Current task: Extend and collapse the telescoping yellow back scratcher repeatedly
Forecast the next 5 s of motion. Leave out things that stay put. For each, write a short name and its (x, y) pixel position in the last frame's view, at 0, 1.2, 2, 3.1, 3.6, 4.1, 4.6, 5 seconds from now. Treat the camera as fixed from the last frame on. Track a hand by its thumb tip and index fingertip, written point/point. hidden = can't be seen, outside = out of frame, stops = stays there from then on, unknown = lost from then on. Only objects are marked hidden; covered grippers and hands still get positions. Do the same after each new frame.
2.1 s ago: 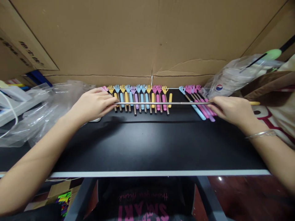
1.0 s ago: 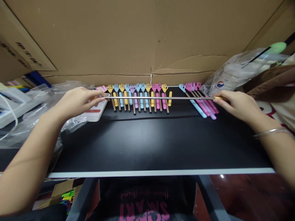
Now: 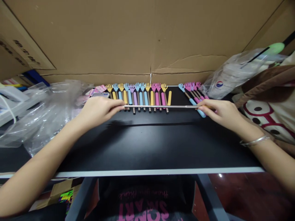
yellow telescoping back scratcher: (164, 107) (162, 105) (161, 114) (162, 119) (160, 119) (159, 115) (164, 101) (162, 98)
left hand: (122, 106)/(123, 106) (123, 107)/(124, 107) (137, 117)/(142, 113) (143, 122)/(139, 121) (143, 121)/(140, 121) (142, 119)/(138, 117) (115, 104)/(110, 104) (90, 99)/(86, 98)
right hand: (199, 108)/(198, 109) (205, 106)/(202, 104) (192, 117)/(190, 115) (184, 122)/(184, 120) (177, 123)/(178, 122) (177, 118)/(183, 115) (211, 104)/(222, 106) (235, 105)/(242, 106)

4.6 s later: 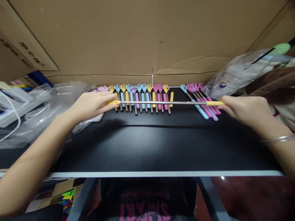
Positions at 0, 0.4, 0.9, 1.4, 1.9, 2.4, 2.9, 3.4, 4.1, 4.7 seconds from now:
yellow telescoping back scratcher: (167, 103) (165, 99) (166, 105) (164, 111) (165, 120) (167, 110) (169, 103) (170, 107) (168, 105) (167, 112)
left hand: (118, 105)/(113, 105) (93, 100)/(89, 99) (97, 104)/(95, 106) (132, 113)/(123, 115) (149, 121)/(139, 122) (134, 112)/(123, 112) (99, 102)/(92, 103) (103, 109)/(98, 110) (100, 104)/(96, 106) (130, 110)/(125, 112)
right hand: (214, 106)/(226, 108) (238, 107)/(246, 108) (230, 112)/(240, 111) (197, 111)/(202, 115) (185, 117)/(188, 120) (193, 110)/(202, 113) (232, 109)/(240, 110) (230, 112)/(239, 112) (228, 104)/(239, 107) (193, 108)/(197, 111)

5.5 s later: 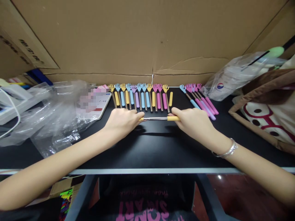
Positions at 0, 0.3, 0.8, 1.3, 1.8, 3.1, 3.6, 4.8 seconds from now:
yellow telescoping back scratcher: (159, 118) (158, 118) (160, 114) (167, 98) (168, 101) (165, 112) (161, 115) (167, 99)
left hand: (141, 119)/(136, 120) (139, 115)/(135, 117) (141, 113)/(135, 116) (108, 96)/(104, 98) (98, 97)/(94, 104) (133, 110)/(133, 113) (144, 116)/(141, 117) (102, 98)/(95, 99)
right hand: (173, 116)/(176, 117) (172, 117)/(172, 116) (175, 113)/(177, 113) (218, 98)/(224, 99) (228, 108)/(235, 103) (183, 111)/(186, 113) (170, 112)/(173, 114) (219, 100)/(228, 104)

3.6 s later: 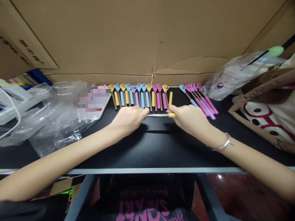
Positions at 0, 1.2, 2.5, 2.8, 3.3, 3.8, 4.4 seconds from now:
yellow telescoping back scratcher: (161, 115) (167, 99) (166, 109) (167, 119) (160, 118) (168, 103) (171, 103)
left hand: (144, 116)/(141, 118) (102, 98)/(95, 100) (137, 110)/(129, 111) (149, 119)/(141, 119) (147, 120)/(139, 120) (120, 104)/(112, 107) (112, 102)/(101, 103)
right hand: (170, 112)/(173, 114) (219, 100)/(228, 104) (187, 107)/(191, 110) (174, 114)/(179, 116) (168, 115)/(170, 118) (205, 102)/(214, 105) (223, 104)/(228, 106)

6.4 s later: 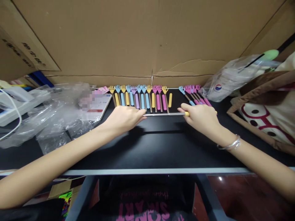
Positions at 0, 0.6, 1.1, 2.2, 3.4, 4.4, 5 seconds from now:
yellow telescoping back scratcher: (167, 114) (169, 114) (168, 114) (172, 107) (168, 108) (169, 107) (167, 109)
left hand: (144, 117)/(137, 116) (152, 116)/(148, 115) (149, 111)/(148, 114) (110, 107)/(103, 108) (108, 107)/(105, 105) (107, 107)/(108, 107) (108, 108)/(108, 108)
right hand: (180, 110)/(186, 114) (165, 114)/(167, 115) (163, 113)/(166, 114) (220, 109)/(228, 111) (221, 110)/(227, 107) (223, 111)/(224, 108) (218, 113)/(219, 111)

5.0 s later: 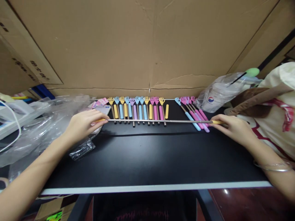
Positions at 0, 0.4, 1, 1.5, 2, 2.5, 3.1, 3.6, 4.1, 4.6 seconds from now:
yellow telescoping back scratcher: (163, 121) (163, 121) (165, 120) (165, 118) (164, 119) (161, 121) (163, 120) (161, 124) (160, 123) (157, 124)
left hand: (106, 121)/(106, 120) (107, 121)/(106, 120) (107, 122)/(108, 121) (107, 120)/(105, 119) (107, 121)/(107, 119) (109, 121)/(110, 119) (134, 124)/(132, 122) (151, 127)/(147, 125) (146, 125)/(141, 123) (141, 125)/(137, 124)
right hand: (211, 125)/(212, 122) (212, 125)/(213, 122) (215, 123)/(215, 120) (218, 119)/(219, 116) (214, 121)/(219, 120) (208, 124)/(207, 121) (188, 122)/(185, 119) (169, 125)/(167, 123) (169, 126)/(169, 121) (173, 125)/(175, 124)

